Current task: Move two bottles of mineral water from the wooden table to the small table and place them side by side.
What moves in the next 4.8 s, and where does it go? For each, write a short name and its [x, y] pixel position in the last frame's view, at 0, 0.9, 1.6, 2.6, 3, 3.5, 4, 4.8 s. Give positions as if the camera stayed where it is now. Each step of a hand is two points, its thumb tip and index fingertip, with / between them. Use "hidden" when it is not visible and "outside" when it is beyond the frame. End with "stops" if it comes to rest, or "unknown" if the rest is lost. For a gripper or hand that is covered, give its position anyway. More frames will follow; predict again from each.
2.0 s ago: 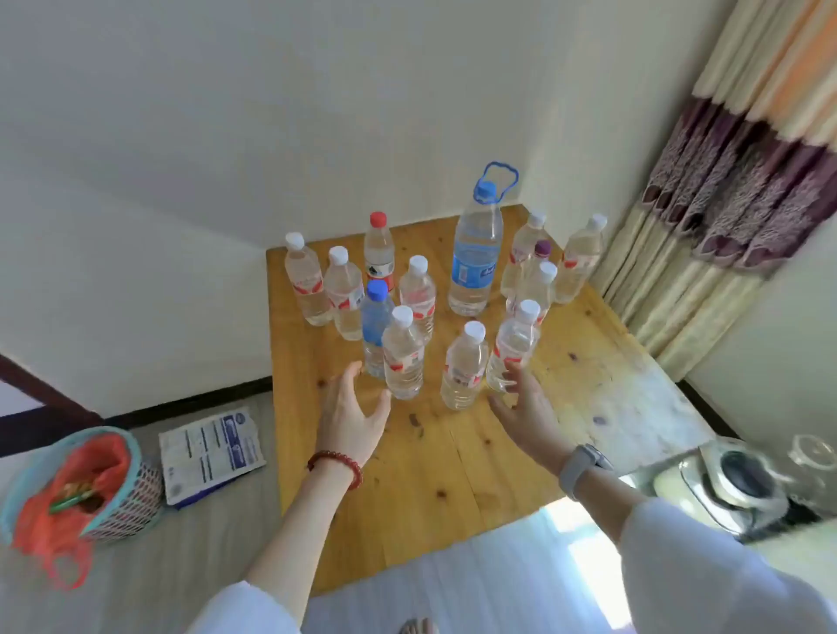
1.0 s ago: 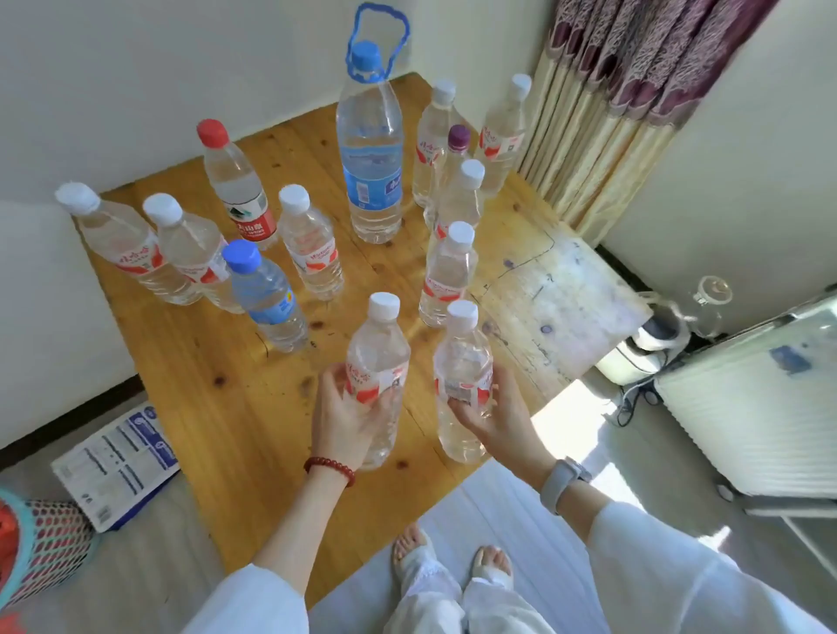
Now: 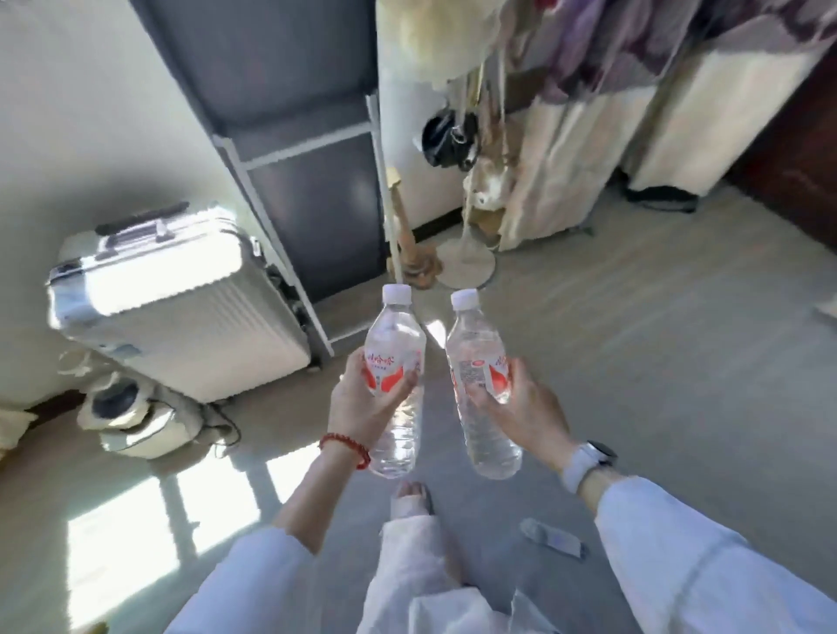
white-capped water bottle with red label: [394, 379] outside outside outside outside outside outside outside
white-capped water bottle with red label: [481, 383] outside outside outside outside outside outside outside
left hand: [418, 371]/[383, 350] outside outside outside outside outside outside outside
right hand: [468, 383]/[497, 375] outside outside outside outside outside outside outside

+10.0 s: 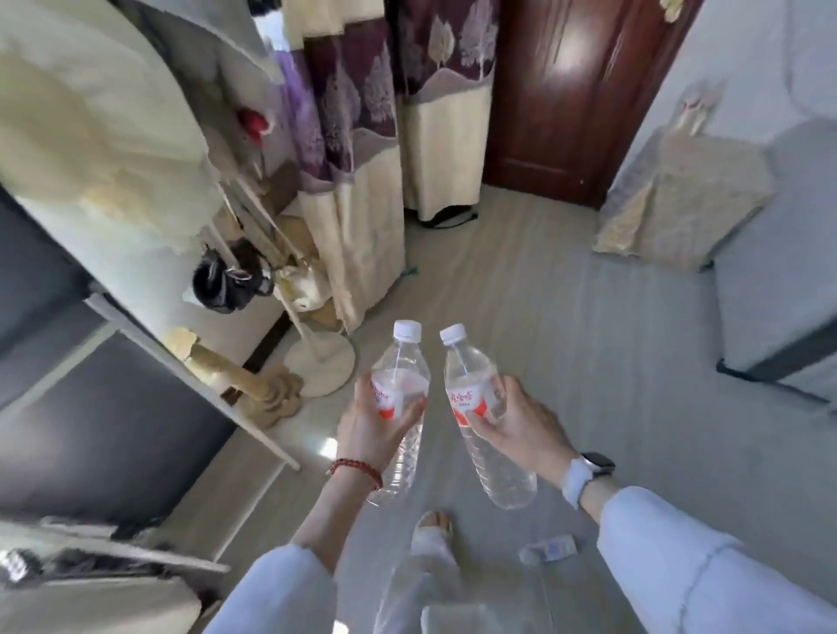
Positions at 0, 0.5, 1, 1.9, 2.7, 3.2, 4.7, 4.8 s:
white-capped water bottle with red label: [396, 409] [540, 236] [642, 138] [720, 90] [726, 116] [737, 99] [735, 90] [735, 90]
white-capped water bottle with red label: [484, 414] [603, 258] [701, 155] [759, 94] [750, 117] [755, 104] [751, 93] [751, 93]
left hand: [421, 397]/[384, 379] [564, 229]/[533, 221] [662, 131]/[636, 129] [734, 87]/[716, 85] [732, 120]/[720, 111] [739, 101]/[736, 94] [728, 82]/[718, 76] [712, 76]/[701, 73]
right hand: [464, 410]/[494, 387] [590, 251]/[617, 248] [690, 152]/[711, 154] [748, 93]/[763, 96] [738, 121]/[752, 119] [747, 106]/[749, 104] [746, 78]/[740, 84] [736, 68]/[727, 74]

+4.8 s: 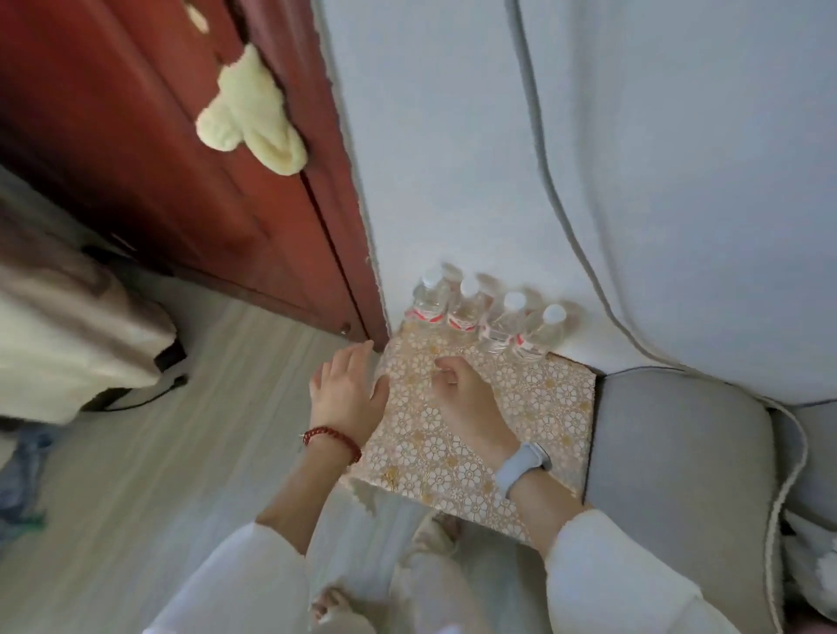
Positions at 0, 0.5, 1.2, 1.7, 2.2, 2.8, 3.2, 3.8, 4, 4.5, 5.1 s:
left hand: [378, 374]/[367, 341] outside unknown
right hand: [430, 369]/[429, 357] outside unknown

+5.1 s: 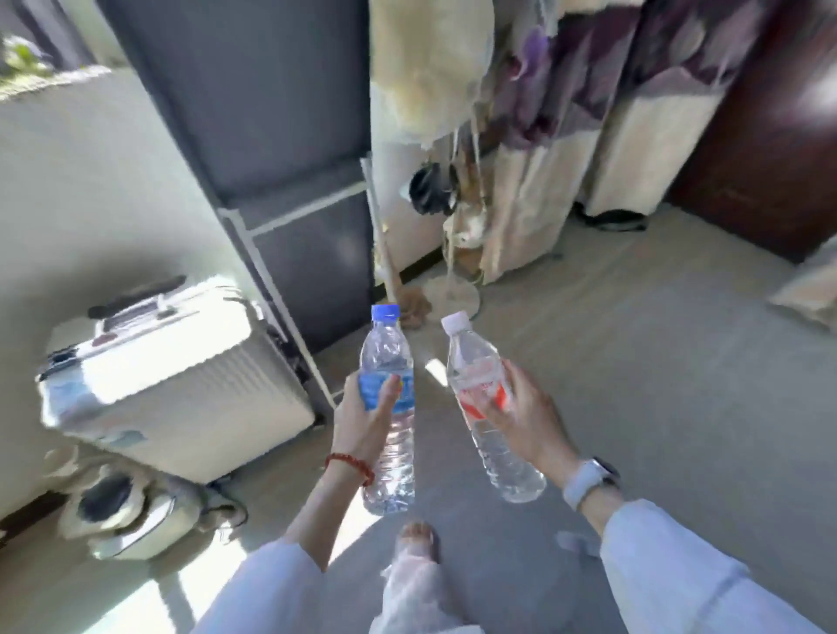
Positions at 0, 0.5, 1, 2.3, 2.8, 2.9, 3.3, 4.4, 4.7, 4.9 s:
small blue-capped water bottle: [387, 408] [629, 232] [827, 189] outside outside outside outside outside outside hidden
white-capped water bottle with red label: [490, 407] [712, 263] outside outside outside outside outside outside outside hidden
left hand: [391, 379]/[379, 388] [646, 220]/[625, 223] outside/[823, 181] outside outside outside outside outside outside outside
right hand: [463, 392]/[480, 372] [697, 246]/[715, 251] outside outside outside outside outside outside outside outside

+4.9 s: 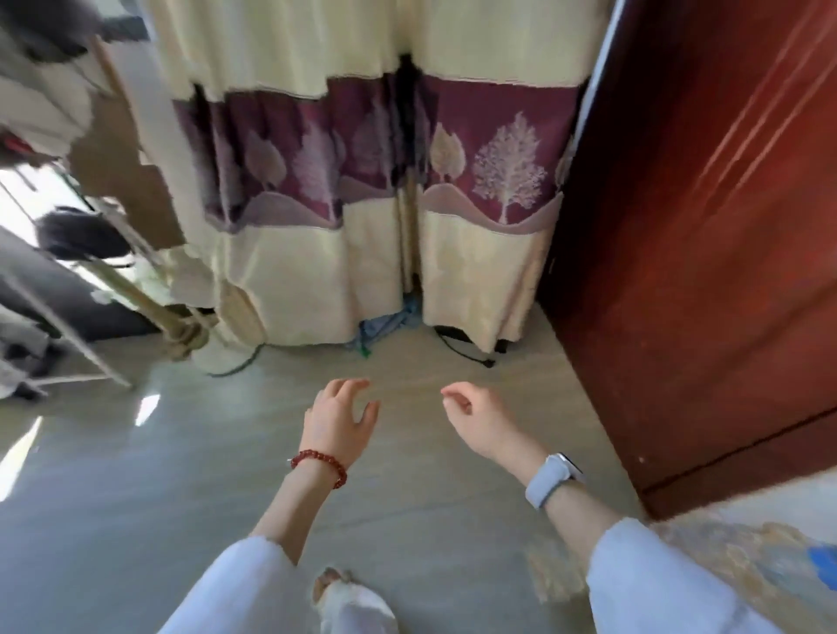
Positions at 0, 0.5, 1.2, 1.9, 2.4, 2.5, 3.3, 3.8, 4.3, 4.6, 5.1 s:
left hand: [371, 400]/[362, 382] outside outside outside unknown
right hand: [439, 399]/[434, 394] outside outside outside outside outside outside outside outside outside outside

